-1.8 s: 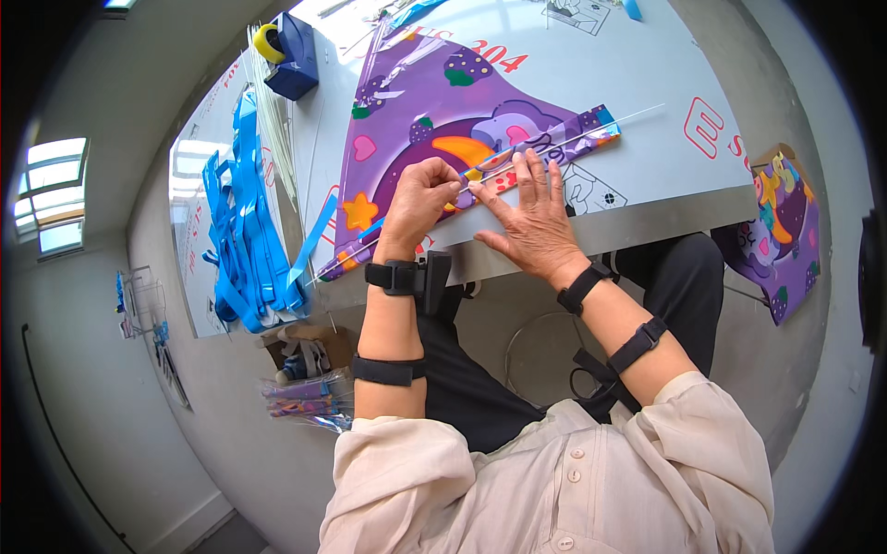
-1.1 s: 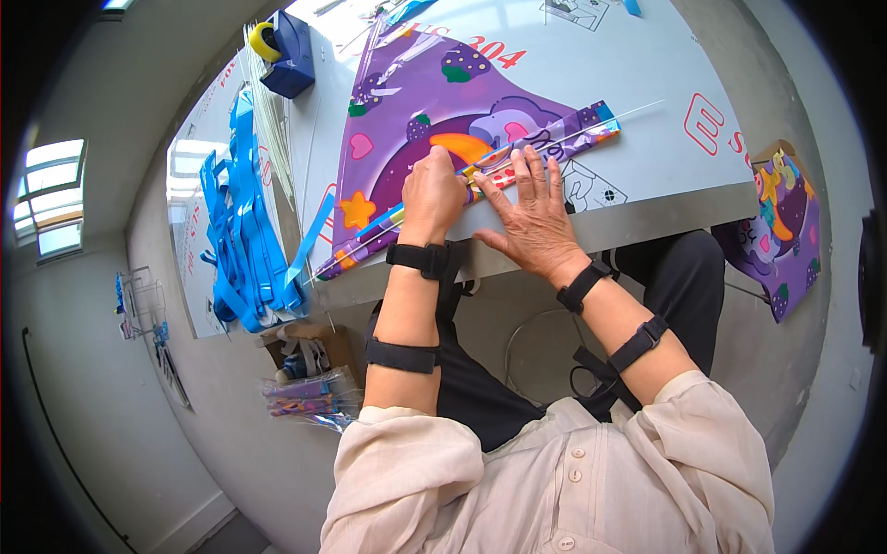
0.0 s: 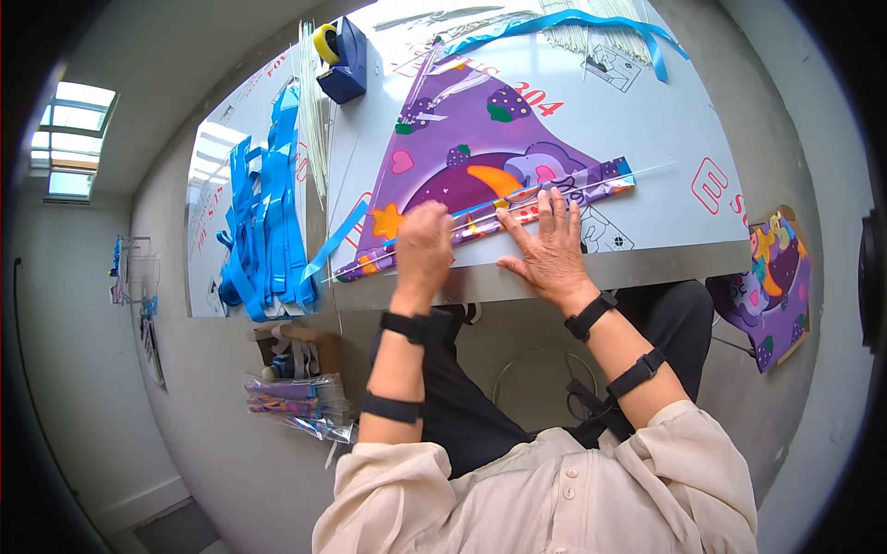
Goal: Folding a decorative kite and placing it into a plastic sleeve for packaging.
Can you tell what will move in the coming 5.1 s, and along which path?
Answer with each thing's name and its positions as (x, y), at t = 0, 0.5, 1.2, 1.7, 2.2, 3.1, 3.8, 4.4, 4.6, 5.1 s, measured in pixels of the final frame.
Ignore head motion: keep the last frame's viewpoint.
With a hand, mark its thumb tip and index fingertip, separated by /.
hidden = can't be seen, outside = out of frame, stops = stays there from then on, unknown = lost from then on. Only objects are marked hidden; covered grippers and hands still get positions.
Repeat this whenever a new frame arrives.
purple patterned kite with blue tail: (471, 166) (481, 165) (498, 172) (506, 177) (493, 182) (508, 175) (495, 146) (485, 158) (485, 169) (520, 192)
left hand: (453, 219)/(442, 204) (397, 155)/(385, 156) (421, 171)/(423, 168) (443, 211)/(453, 195) (459, 211)/(462, 201) (457, 220)/(463, 196) (599, 119)/(589, 107) (558, 170)/(561, 154) stops
right hand: (500, 260)/(503, 210) (500, 265)/(504, 213) (498, 263)/(502, 212) (497, 263)/(501, 213) (498, 263)/(500, 213) (503, 254)/(509, 201) (499, 259)/(520, 202) (515, 242)/(526, 190) (539, 220)/(541, 182) (570, 188)/(569, 159)

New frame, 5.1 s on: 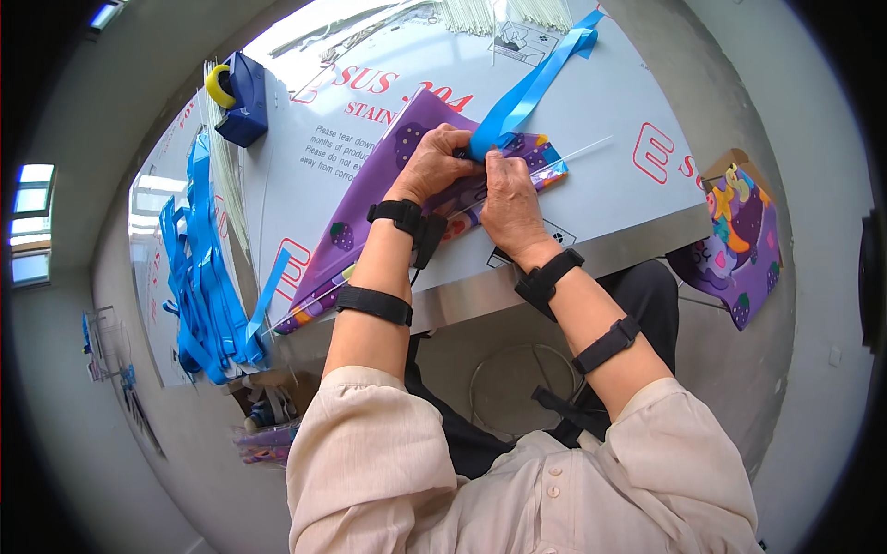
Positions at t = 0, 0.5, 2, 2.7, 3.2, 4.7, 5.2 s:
purple patterned kite with blue tail: (441, 205) (424, 202) (414, 206) stops
left hand: (480, 169)/(482, 153) (403, 233)/(410, 211) (354, 247)/(347, 245) stops
right hand: (494, 188)/(488, 157) (491, 190)/(465, 169) (495, 190)/(463, 164) (496, 188)/(464, 164) (448, 160)/(439, 140) (439, 151)/(433, 143) (450, 130)/(464, 137)

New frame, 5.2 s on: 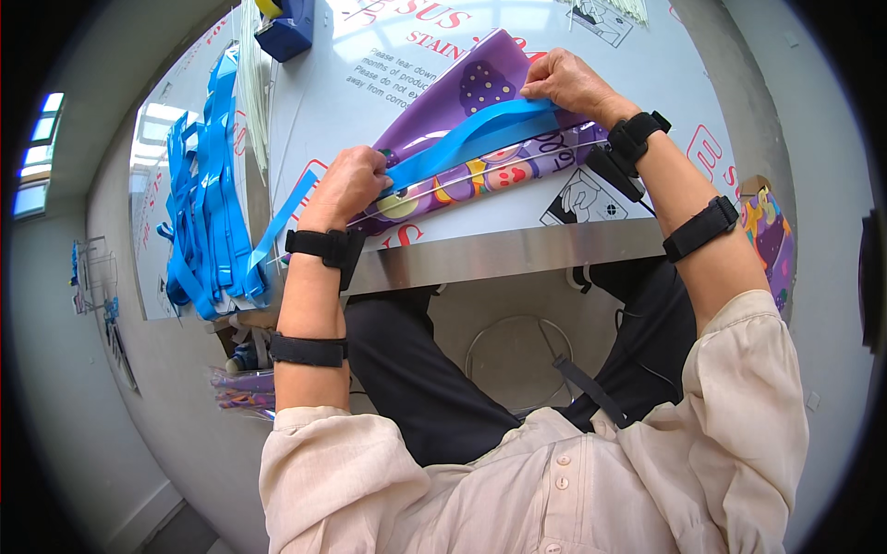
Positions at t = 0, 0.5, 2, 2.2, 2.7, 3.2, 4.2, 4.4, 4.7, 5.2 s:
purple patterned kite with blue tail: (468, 145) (469, 147) (469, 146) (467, 145) (460, 150) (458, 150) (452, 132) stops
left hand: (386, 180)/(378, 176) (386, 181)/(377, 177) (386, 183)/(376, 178) (385, 181)/(375, 172) (396, 192)/(395, 185) (403, 212)/(398, 179) (384, 168)/(378, 165) stops
right hand: (519, 80)/(531, 91) (521, 92)/(530, 96) (538, 103)/(532, 94) (534, 116)/(524, 111) (545, 168)/(526, 131) (549, 154)/(528, 127) (520, 106)/(537, 100) (521, 98)/(533, 87) (529, 92)/(543, 89) (536, 85)/(542, 78)

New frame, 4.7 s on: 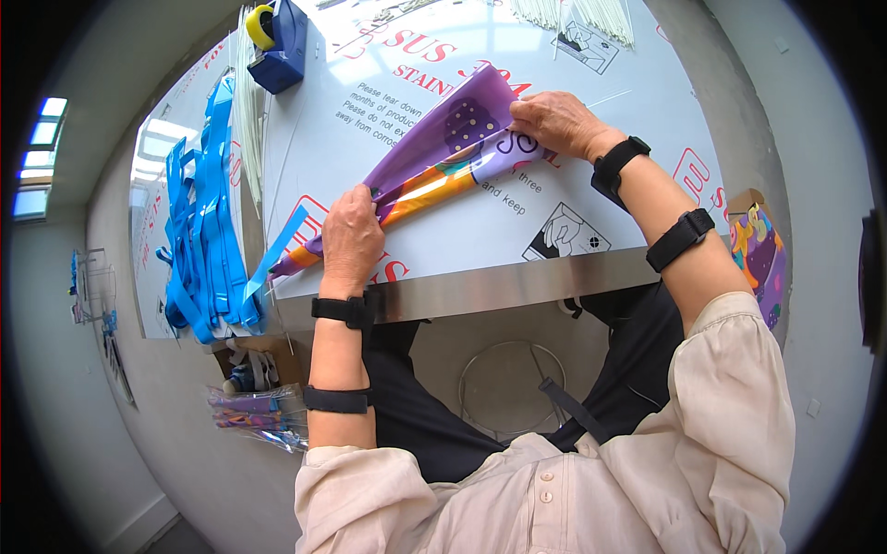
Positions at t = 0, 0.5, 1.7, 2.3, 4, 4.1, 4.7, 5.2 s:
purple patterned kite with blue tail: (441, 169) (442, 171) (445, 185) (451, 180) (364, 170) (355, 161) (334, 142) (342, 143)
left hand: (368, 204)/(366, 203) (371, 207)/(365, 201) (367, 227)/(363, 223) (381, 236)/(379, 215) (429, 229)/(434, 214) (421, 222)/(422, 208) (384, 237)/(389, 228) (385, 227)/(391, 219)
right hand: (514, 124)/(528, 121) (521, 118)/(527, 110) (530, 148)/(549, 136) (531, 162)/(509, 139) (456, 228)/(464, 239) (444, 224)/(463, 233) outside outside

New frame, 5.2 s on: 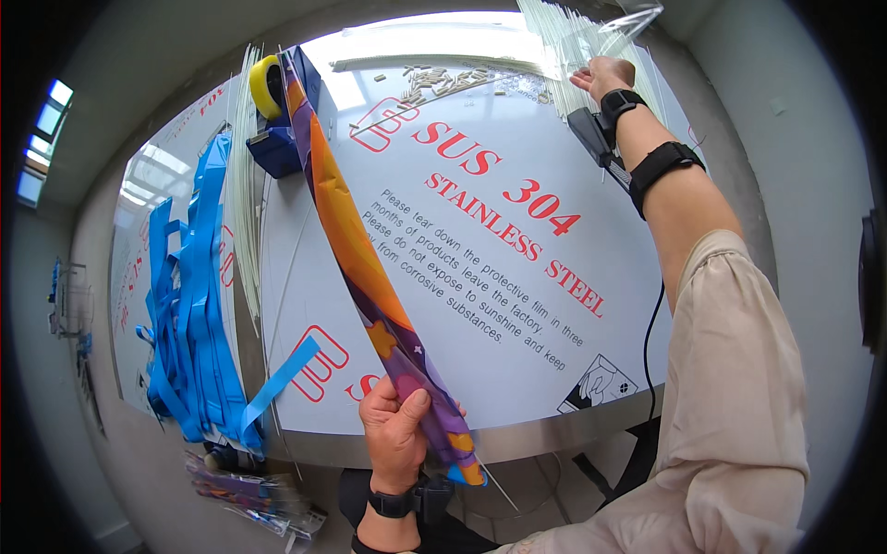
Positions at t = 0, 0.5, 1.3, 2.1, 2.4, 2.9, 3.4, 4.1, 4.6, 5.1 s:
purple patterned kite with blue tail: (366, 277) (390, 267) (453, 419) (420, 491) (425, 497) (429, 490) (425, 491) (618, 456) (619, 427) (606, 427)
clear plastic sleeve: (607, 39) (602, 34) (726, 308) (647, 343) (654, 349) (652, 345) (630, 358) (670, 440) (670, 369) (637, 367)
left hand: (420, 389)/(426, 377) (437, 376)/(445, 363) (443, 510)/(445, 492) outside outside outside outside (522, 511)/(525, 463) (561, 496)/(549, 463) (503, 553)/(510, 547)
right hand: (587, 59)/(585, 60) (570, 1)/(560, 10) (730, 317)/(725, 318) (539, 374)/(568, 351) (548, 367)/(563, 357) (561, 362)/(575, 353) (565, 400)/(567, 397) (545, 531)/(542, 534) (613, 417)/(599, 408) (608, 395)/(590, 386)

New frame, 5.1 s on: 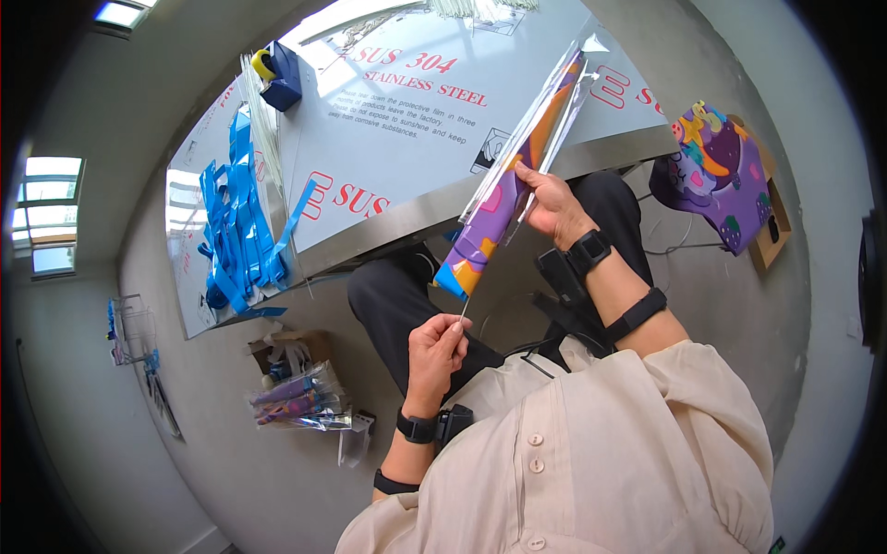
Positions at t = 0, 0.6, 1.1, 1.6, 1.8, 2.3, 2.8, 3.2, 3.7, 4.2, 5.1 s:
purple patterned kite with blue tail: (516, 177) (546, 132) (552, 119) (564, 118) (560, 126) (552, 137) (421, 107) (418, 120) stops
clear plastic sleeve: (538, 136) (550, 132) (549, 131) (557, 137) (548, 153) (545, 157) (432, 133) (432, 149) stops
left hand: (461, 322)/(470, 319) (471, 256)/(464, 244) (468, 282)/(471, 284) (474, 272)/(464, 267) (462, 237)/(466, 237) (490, 286)/(488, 281) (458, 209)/(465, 216) (442, 225)/(457, 225) (436, 218)/(453, 223) (450, 214)/(456, 218) (430, 233)/(438, 197)
right hand: (519, 161)/(507, 162) (500, 221)/(481, 223) (492, 239)/(476, 241) (502, 258)/(483, 264) (505, 260)/(484, 263) (531, 175)/(535, 162) (440, 89)/(456, 69) (470, 219)/(466, 217) (457, 221)/(458, 217) (459, 224)/(466, 219) (572, 175)/(543, 162)

